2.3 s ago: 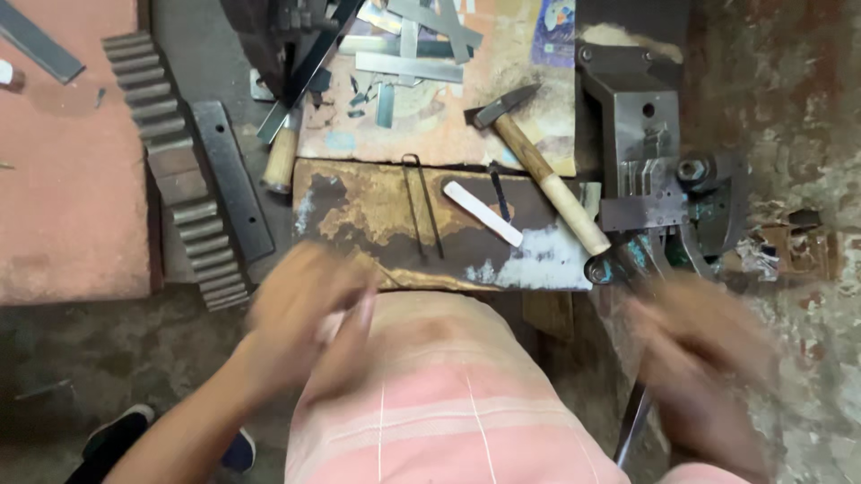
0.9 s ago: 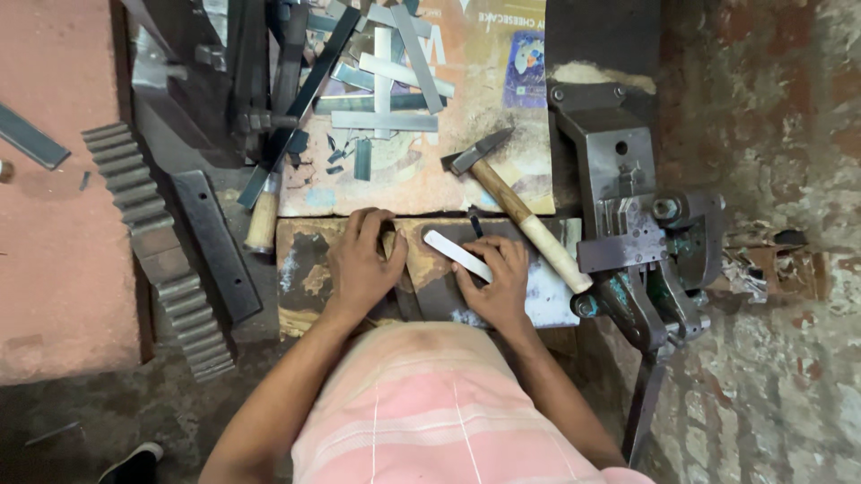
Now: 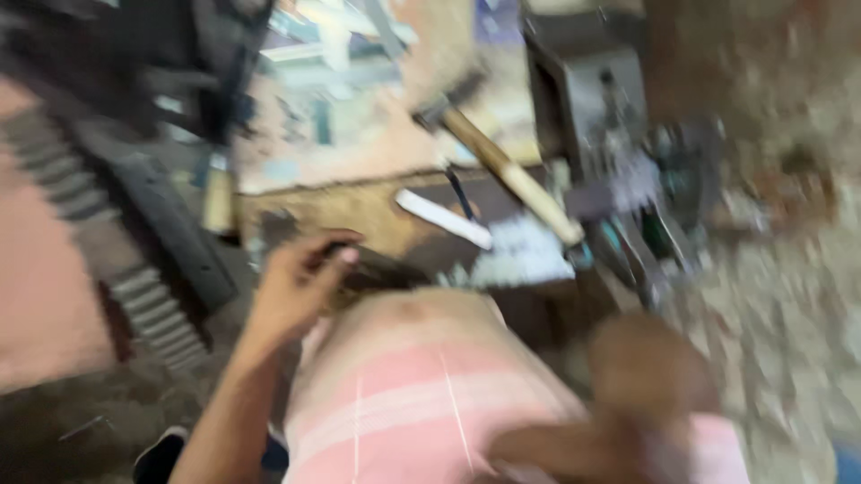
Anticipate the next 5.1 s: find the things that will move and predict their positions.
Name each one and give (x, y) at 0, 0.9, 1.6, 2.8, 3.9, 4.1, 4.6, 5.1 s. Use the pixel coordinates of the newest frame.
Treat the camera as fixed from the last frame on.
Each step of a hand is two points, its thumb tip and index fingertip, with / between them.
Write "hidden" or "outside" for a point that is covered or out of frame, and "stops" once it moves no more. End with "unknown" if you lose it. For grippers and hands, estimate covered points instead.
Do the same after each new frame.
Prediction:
U-shaped dark steel strip: (366, 273) (455, 247) (450, 261) outside outside outside (198, 214) (347, 229)
white-faced wooden block: (444, 219) (435, 273) (431, 295) (476, 238) (476, 238) (476, 238) (476, 238) (482, 242)
wooden-handled hammer: (498, 164) (498, 164) (498, 164) (507, 51) outside (276, 39) (519, 159) (558, 173)
left hand: (351, 253)/(357, 237) (435, 297)/(419, 246) (396, 291)/(392, 266) outside outside outside (224, 433)/(159, 445) (321, 249)/(309, 241)
right hand: (501, 399)/(483, 353) (457, 279)/(449, 263) (446, 297)/(443, 284) (490, 62)/(519, 57) outside (306, 15)/outside (505, 140)/(511, 122) (488, 243)/(494, 223)

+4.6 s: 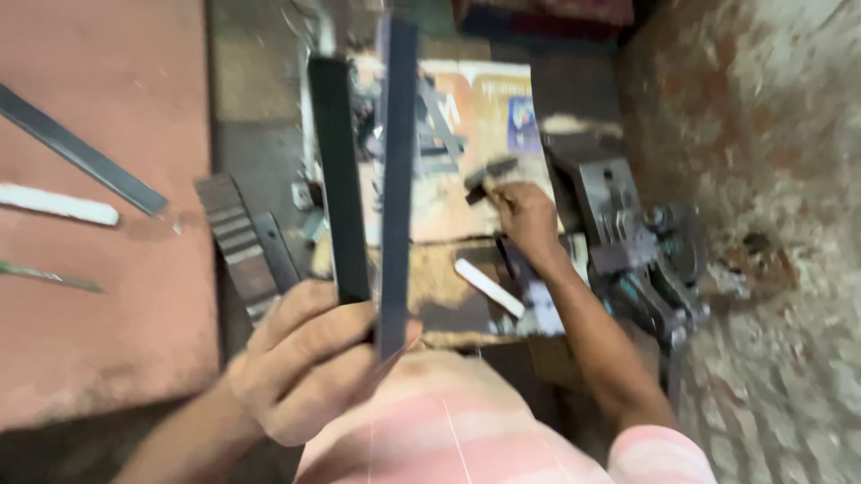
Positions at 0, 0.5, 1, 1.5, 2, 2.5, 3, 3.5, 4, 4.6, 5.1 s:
U-shaped dark steel strip: (374, 202) (383, 274) (481, 268) (512, 285) (511, 293) (449, 282) (434, 178) (407, 64) (406, 72) (406, 81) (417, 132)
white-faced wooden block: (488, 288) (489, 278) (491, 291) (496, 300) (498, 304) (505, 292) (493, 288) stops
wooden-handled hammer: (509, 211) (539, 217) (539, 217) (539, 217) (539, 217) (539, 217) (543, 207) (554, 178) (465, 164) (457, 171) (515, 188)
left hand: (400, 331)/(373, 328) (364, 289)/(352, 285) (473, 308)/(453, 277) (490, 303)/(487, 277) (485, 304)/(479, 274) (448, 284)/(440, 283) (441, 191)/(419, 176) (392, 76)/(395, 38) (399, 91)/(399, 43) (389, 84)/(396, 48) (417, 262)/(415, 244)
right hand: (494, 200)/(497, 188) (493, 280)/(496, 263) (499, 301)/(506, 281) (504, 307)/(508, 291) (508, 316)/(514, 296) (506, 310)/(517, 292) (516, 193)/(529, 188) (498, 141)/(533, 130) (452, 143)/(460, 105) (449, 150)/(453, 124) (488, 182)/(495, 163)

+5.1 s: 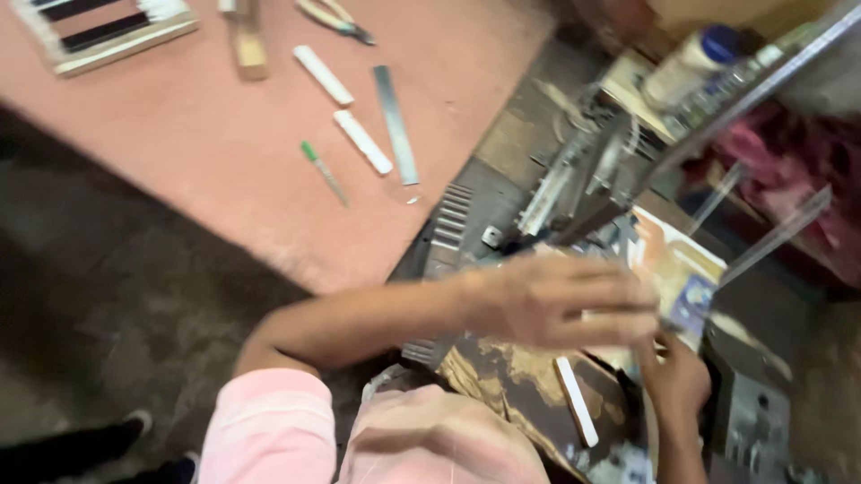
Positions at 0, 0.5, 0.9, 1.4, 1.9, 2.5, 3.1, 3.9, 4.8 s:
U-shaped dark steel strip: (733, 249) (523, 345) (543, 343) (595, 360) (642, 410) (629, 426) (601, 390) (592, 452) (605, 417)
white-faced wooden block: (577, 401) (577, 401) (577, 401) (642, 430) (620, 422) (610, 427) (589, 406) (595, 472) (613, 427)
wooden-handled hammer: (662, 360) (672, 414) stops
left hand: (629, 334)/(653, 319) (505, 339)/(506, 321) (521, 345)/(525, 329) (574, 374)/(572, 340) (615, 429)/(617, 390) (605, 410)/(619, 384) (574, 372)/(577, 350) (575, 443)/(570, 429) (626, 406)/(615, 388)
right hand: (638, 336)/(656, 327) (612, 410)/(624, 409) (604, 421)/(604, 415) (634, 446)/(653, 434) (623, 446)/(644, 433) (600, 451)/(624, 437) (610, 459)/(654, 443) outside (619, 458)/(626, 441)

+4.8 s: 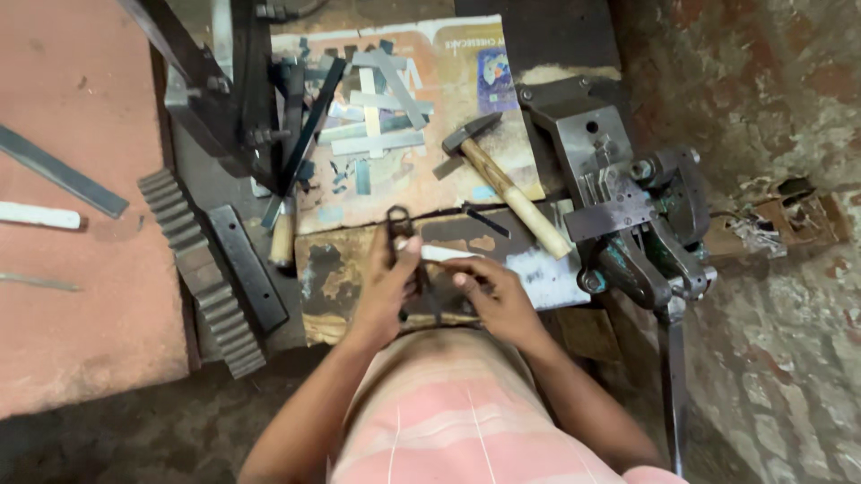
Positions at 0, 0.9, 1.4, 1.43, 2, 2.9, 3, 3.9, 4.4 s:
U-shaped dark steel strip: (414, 265) (568, 165) (578, 179) (579, 179) (571, 181) (332, 293) (330, 286) (393, 279) (405, 279)
white-faced wooden block: (444, 254) (435, 279) (435, 279) (435, 279) (435, 279) (399, 265) (413, 259) (395, 299) (409, 296)
steel bending machine lever: (675, 393) (639, 423) (672, 468) (669, 465) (644, 464) (604, 371) stops
left hand: (416, 243)/(409, 231) (561, 173)/(568, 160) (566, 185)/(577, 181) (566, 185)/(577, 181) (558, 180)/(569, 183) (303, 309)/(299, 295) (305, 311)/(301, 295) (364, 296)/(366, 267) (362, 290)/(371, 286)
right hand: (456, 279)/(452, 260) (638, 463)/(661, 471) outside outside outside (408, 276)/(402, 256) (413, 273)/(410, 249) (419, 306)/(393, 287) (420, 294)/(408, 282)

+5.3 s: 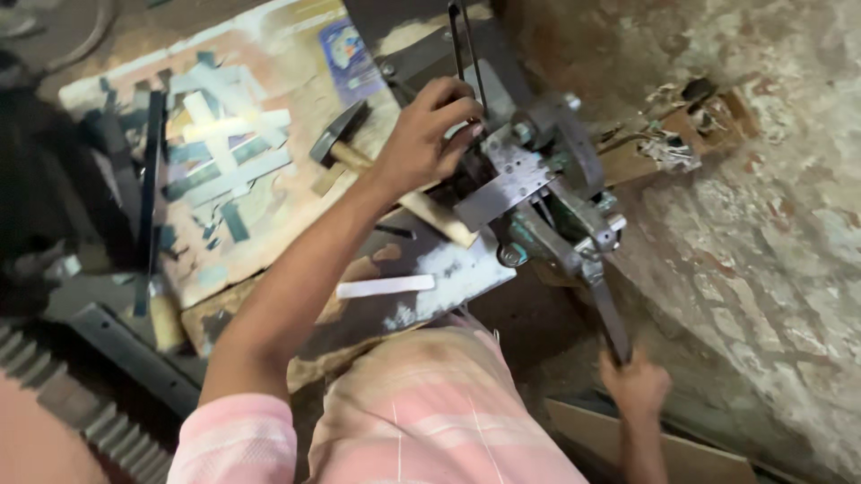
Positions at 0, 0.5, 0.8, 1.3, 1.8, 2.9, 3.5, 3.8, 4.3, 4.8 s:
U-shaped dark steel strip: (467, 60) (497, 125) (497, 107) (330, 200) (255, 310) (302, 317) (302, 291) (321, 289) (338, 303) (283, 296)
white-faced wooden block: (385, 286) (385, 286) (385, 286) (385, 286) (313, 307) (301, 324) (309, 305) (328, 302) (346, 308) (306, 293)
small black scribing blade: (393, 231) (393, 231) (393, 231) (393, 231) (393, 231) (393, 231) (393, 231) (393, 231) (393, 231) (380, 216)
steel bending machine lever: (609, 320) (643, 377) (634, 357) (569, 343) stops
left hand: (471, 132)/(475, 113) (483, 140)/(501, 121) (478, 130)/(497, 112) (328, 256)/(318, 237) (282, 352)/(244, 326) (287, 336)/(280, 304) (262, 329)/(256, 310) (263, 333)/(269, 309) (280, 338)/(276, 306) (324, 301)/(315, 267)
right hand: (601, 346)/(628, 353) (665, 425)/(702, 429) (652, 386)/(672, 406) (505, 305)/(513, 298) (326, 312)/(304, 306) (315, 335)/(293, 321) (337, 324)/(345, 253) (373, 286)/(370, 250) (396, 288)/(391, 264) (379, 243)/(375, 219)

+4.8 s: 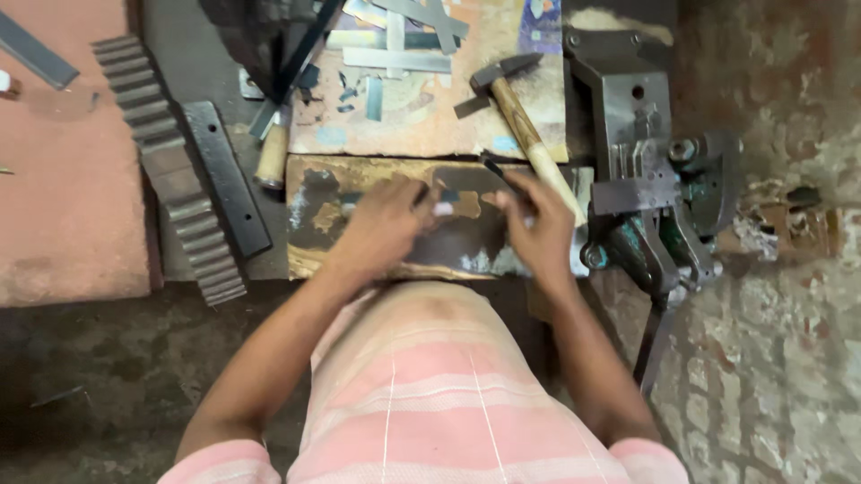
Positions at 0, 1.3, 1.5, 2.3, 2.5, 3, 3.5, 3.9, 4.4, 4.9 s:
U-shaped dark steel strip: (393, 199) (388, 194) (389, 197) (396, 196) (396, 194) (380, 180) (413, 221) (431, 241) (374, 192) (425, 171)
white-faced wooden block: (408, 208) hidden hidden hidden hidden hidden (418, 231) (438, 251) (399, 197) (452, 177)
small black scribing blade: (503, 177) (455, 171) (461, 169) hidden hidden hidden hidden hidden (481, 207) (481, 207)
left hand: (427, 222)/(435, 188) (421, 210)/(427, 185) (421, 210)/(426, 182) (428, 211)/(433, 186) (430, 208)/(435, 183) (406, 194)/(419, 166) (422, 217)/(422, 188) (427, 292)/(427, 265) (383, 231)/(379, 229) (444, 204)/(437, 186)
right hand: (503, 197)/(510, 174) (440, 190)/(460, 179) (457, 167)/(471, 164) (559, 451)/(549, 451) (630, 468)/(609, 473) (647, 439)/(615, 453) (474, 216)/(473, 195) (464, 211)/(453, 208) (410, 230)/(417, 193) (453, 224)/(460, 197)

